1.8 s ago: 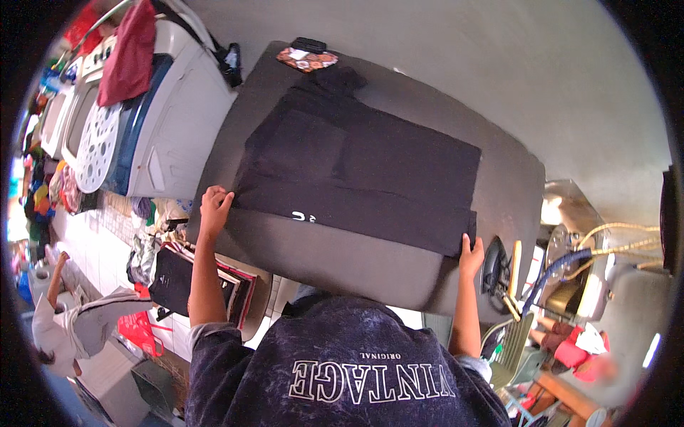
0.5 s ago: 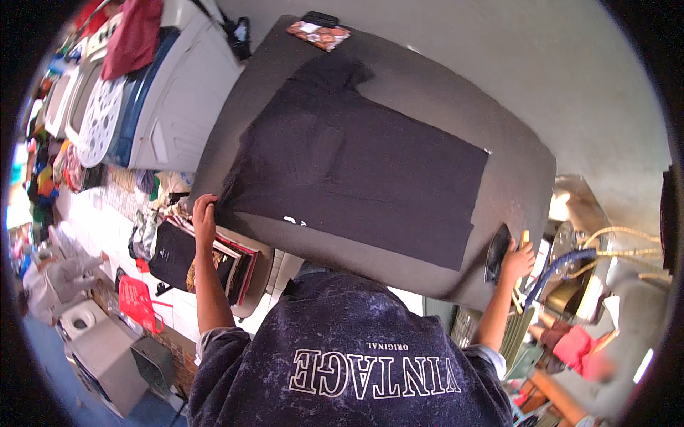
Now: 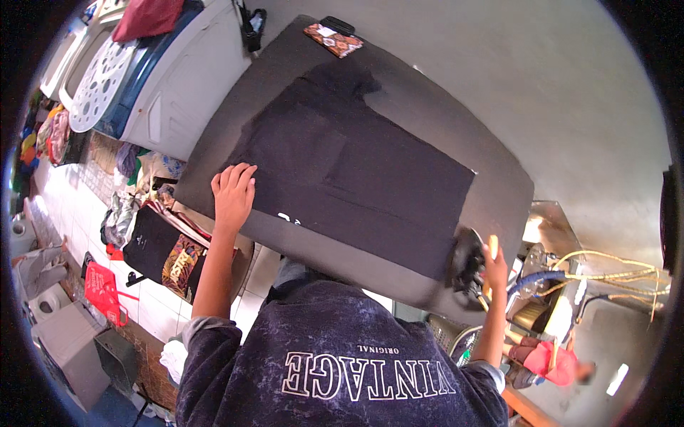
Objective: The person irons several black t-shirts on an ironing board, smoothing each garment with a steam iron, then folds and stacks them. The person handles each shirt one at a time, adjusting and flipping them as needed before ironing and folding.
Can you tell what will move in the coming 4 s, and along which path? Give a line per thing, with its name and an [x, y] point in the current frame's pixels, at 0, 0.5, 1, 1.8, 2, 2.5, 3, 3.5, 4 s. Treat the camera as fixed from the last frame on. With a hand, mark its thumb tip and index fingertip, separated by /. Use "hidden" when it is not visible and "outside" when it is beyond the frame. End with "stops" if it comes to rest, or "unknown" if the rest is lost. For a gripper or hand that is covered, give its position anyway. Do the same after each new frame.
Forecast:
black t-shirt with white lettering: [340, 179] [340, 179] [340, 179] [340, 176] [348, 165] [346, 165] [354, 171] [344, 174] [334, 196]
steam iron with yellow handle: [476, 265] [334, 206] [421, 249] [479, 266] stops
left hand: [252, 180]/[251, 166] [233, 173]/[231, 153] [226, 172]/[225, 153] [300, 153]/[310, 164] [272, 128]/[285, 151] [258, 119]/[253, 117] [282, 92]/[276, 95] [301, 79]/[291, 83] [252, 175]/[243, 175]
right hand: [484, 249]/[494, 249] [319, 203]/[338, 193] [429, 237]/[443, 242] [339, 157]/[348, 155] [308, 180]/[310, 172] [371, 202]/[376, 178] [472, 192]/[473, 176] [480, 215]/[485, 212] [420, 223]/[424, 215]

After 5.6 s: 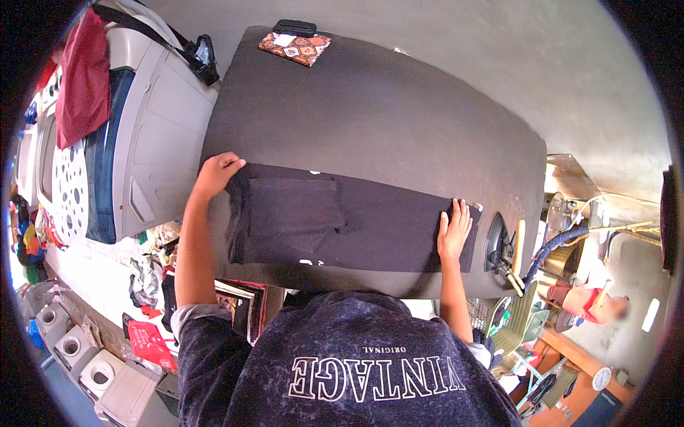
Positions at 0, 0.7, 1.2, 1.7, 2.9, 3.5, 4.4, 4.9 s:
black t-shirt with white lettering: [347, 221] [346, 213] [350, 214] [354, 219] [354, 219] [354, 219] [387, 220] [362, 219]
steam iron with yellow handle: [503, 246] [503, 246] [503, 246] [503, 246] [391, 213] [496, 239] [550, 303] [550, 303]
left hand: [241, 161]/[237, 165] [234, 163]/[238, 155] [237, 159]/[236, 159] [226, 159]/[223, 156] [232, 153]/[225, 158] [226, 157]/[216, 149] [402, 267]/[404, 240] [294, 206]/[312, 203]
right hand: [446, 214]/[457, 200] [282, 233]/[276, 223] [280, 238]/[276, 227] [444, 217]/[464, 204] [366, 204]/[382, 189] [464, 220]/[477, 224] [526, 232]/[517, 223] [334, 266]/[334, 223]

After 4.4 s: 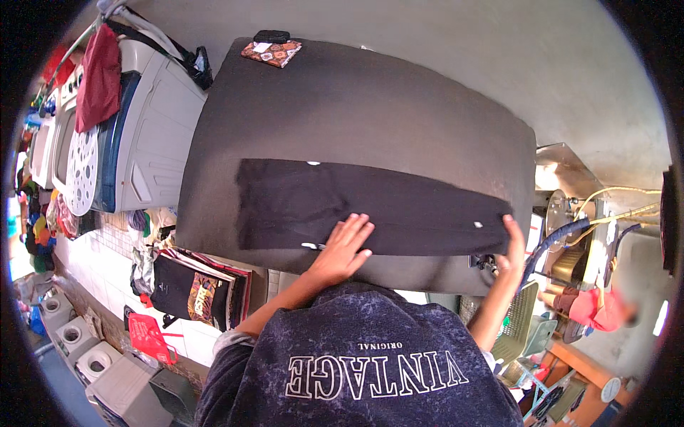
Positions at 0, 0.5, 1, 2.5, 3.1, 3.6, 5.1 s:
black t-shirt with white lettering: [358, 210] [332, 208] [329, 206] [372, 188] stops
steam iron with yellow handle: [486, 265] [486, 265] [486, 265] [486, 265] [486, 230] [336, 145] [373, 258]
left hand: [366, 253]/[368, 226] [263, 191]/[283, 191] [299, 201]/[293, 176] [324, 259]/[331, 253] [320, 212]/[318, 209] [331, 123]/[328, 121] [322, 246]/[316, 230]
right hand: [505, 217]/[498, 211] [289, 241]/[294, 203] [360, 201]/[376, 176] [426, 249]/[423, 231] [488, 207]/[496, 212] [340, 161]/[356, 147] [354, 276]/[365, 261]

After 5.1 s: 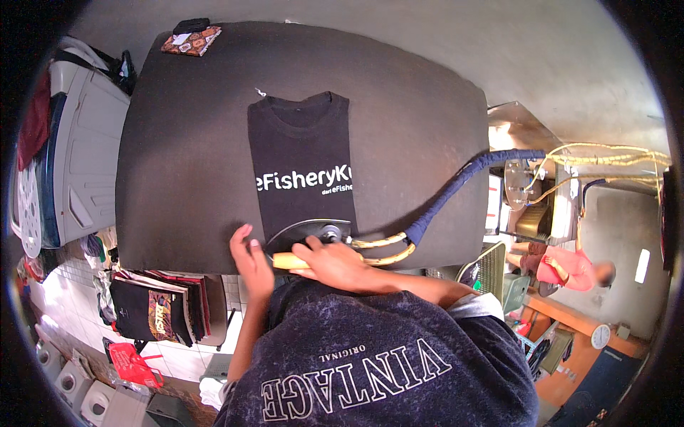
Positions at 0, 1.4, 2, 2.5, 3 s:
black t-shirt with white lettering: [303, 171] [194, 238] [154, 306] [158, 301] [163, 303]
steam iron with yellow handle: [308, 248] [435, 215] stops
left hand: [258, 242]/[249, 225] [147, 234]/[144, 221] [126, 329]/[123, 322] [135, 330]/[132, 324] [191, 338]/[192, 334]
right hand: [297, 269]/[306, 250] [261, 252]/[265, 241] [174, 288]/[175, 282] [189, 287]/[189, 284] [196, 289]/[197, 286]

